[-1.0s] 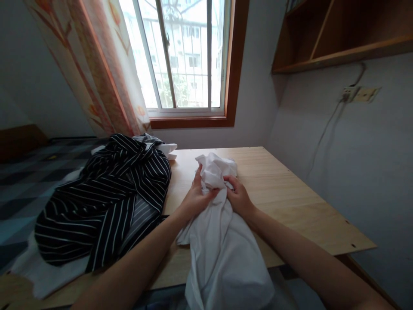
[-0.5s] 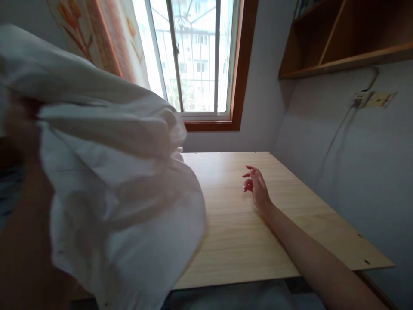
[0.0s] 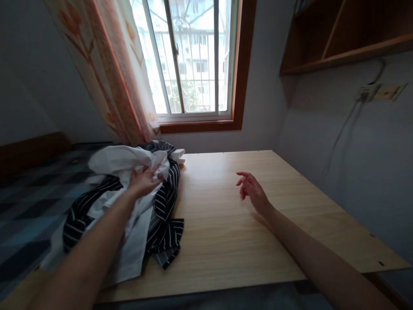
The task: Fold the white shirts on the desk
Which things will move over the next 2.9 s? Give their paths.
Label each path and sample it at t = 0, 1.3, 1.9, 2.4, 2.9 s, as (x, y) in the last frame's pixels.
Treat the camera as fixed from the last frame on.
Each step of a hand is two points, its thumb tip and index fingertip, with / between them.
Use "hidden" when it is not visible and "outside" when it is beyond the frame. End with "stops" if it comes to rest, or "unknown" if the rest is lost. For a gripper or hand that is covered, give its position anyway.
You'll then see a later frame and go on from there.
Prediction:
right hand: (243, 179)/(237, 175) (236, 186)/(236, 174) (229, 198)/(232, 187) unknown

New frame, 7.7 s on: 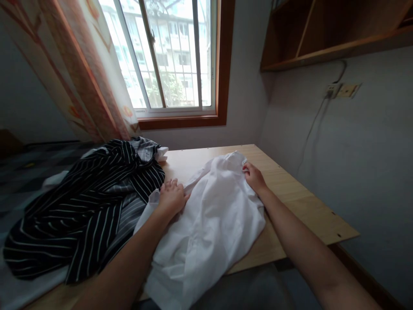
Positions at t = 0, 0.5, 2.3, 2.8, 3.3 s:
white button-up shirt: (210, 220) (212, 220) (203, 216) (216, 232) (209, 231)
left hand: (187, 194)/(180, 187) (182, 179)/(182, 176) (153, 151)/(153, 151) (201, 199)/(199, 202) (183, 185)/(184, 178)
right hand: (247, 174)/(241, 170) (249, 187)/(248, 183) unknown

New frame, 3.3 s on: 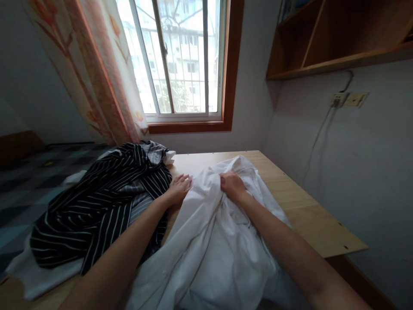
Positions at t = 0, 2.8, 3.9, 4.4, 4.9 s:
white button-up shirt: (213, 234) (203, 230) (212, 229) (212, 229) (217, 229)
left hand: (189, 187)/(190, 181) (122, 163)/(127, 155) (185, 165)/(184, 160) (185, 195)/(182, 200) (199, 180)/(198, 182)
right hand: (220, 181)/(220, 181) (228, 195)/(217, 192) (224, 198)/(223, 198) (222, 200)/(218, 195) (215, 184)/(216, 193)

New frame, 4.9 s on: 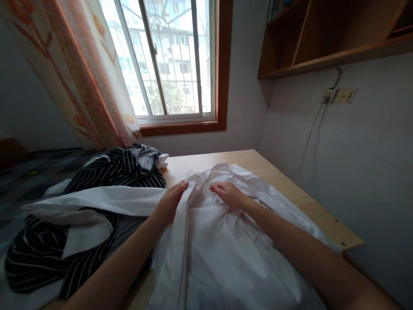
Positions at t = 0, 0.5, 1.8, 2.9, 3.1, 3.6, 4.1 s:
white button-up shirt: (213, 234) (209, 235) (217, 232) (207, 237) stops
left hand: (192, 185)/(191, 186) (179, 186)/(187, 185) (158, 179)/(154, 189) (173, 182)/(173, 187) (169, 191)/(166, 179) (182, 191)/(180, 190) (191, 165)/(188, 167)
right hand: (210, 187)/(211, 196) (202, 167)/(202, 170) (258, 171)/(258, 175) (218, 191)/(217, 189) stops

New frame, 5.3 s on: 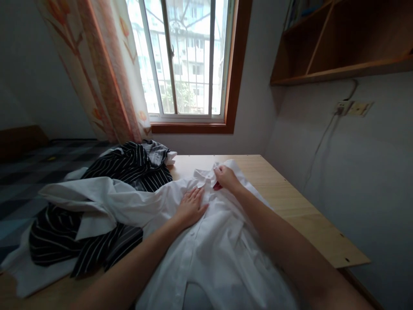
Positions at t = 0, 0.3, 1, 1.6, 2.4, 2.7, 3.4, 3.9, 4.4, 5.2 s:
white button-up shirt: (210, 234) (209, 237) (216, 237) (217, 235) (218, 235) (219, 234) (211, 231) (217, 240) (218, 232) (218, 224)
left hand: (206, 202)/(205, 190) (201, 196)/(200, 184) (212, 197)/(215, 187) (212, 196)/(214, 188) (211, 197)/(216, 189) (212, 197)/(215, 189) (198, 189)/(197, 181) (202, 199)/(196, 189) (203, 179)/(198, 174) (253, 281)/(253, 247)
right hand: (216, 171)/(214, 176) (216, 192)/(209, 193) (243, 192)/(240, 189) (264, 169)/(263, 172) (305, 163)/(317, 156) (319, 176)/(345, 171) (228, 186)/(230, 178) (232, 193)/(235, 184) (232, 191)/(229, 185) (240, 187)/(240, 179)

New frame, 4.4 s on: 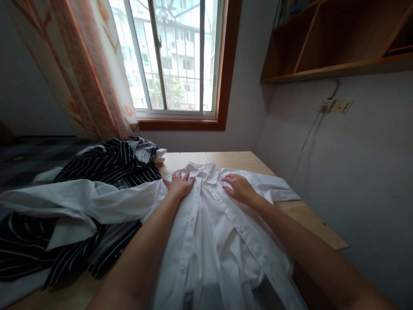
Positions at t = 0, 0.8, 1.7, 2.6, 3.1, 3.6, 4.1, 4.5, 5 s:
white button-up shirt: (210, 231) (209, 223) (207, 240) (212, 230) (206, 236) (209, 242) (206, 240) (204, 247) (205, 247)
left hand: (194, 178)/(188, 173) (244, 277)/(243, 243) (208, 217)/(221, 212) (200, 167)/(198, 165) (195, 181)/(197, 177) (197, 183)/(196, 176) (185, 198)/(187, 190) (183, 209)/(182, 197) (179, 203)/(181, 195)
right hand: (224, 189)/(220, 183) (231, 185)/(231, 177) (232, 187)/(228, 181) (221, 159)/(219, 159) (215, 173)/(214, 173) (209, 189)/(206, 183) (209, 190)/(207, 183) (208, 198)/(208, 187) (217, 197)/(214, 187)

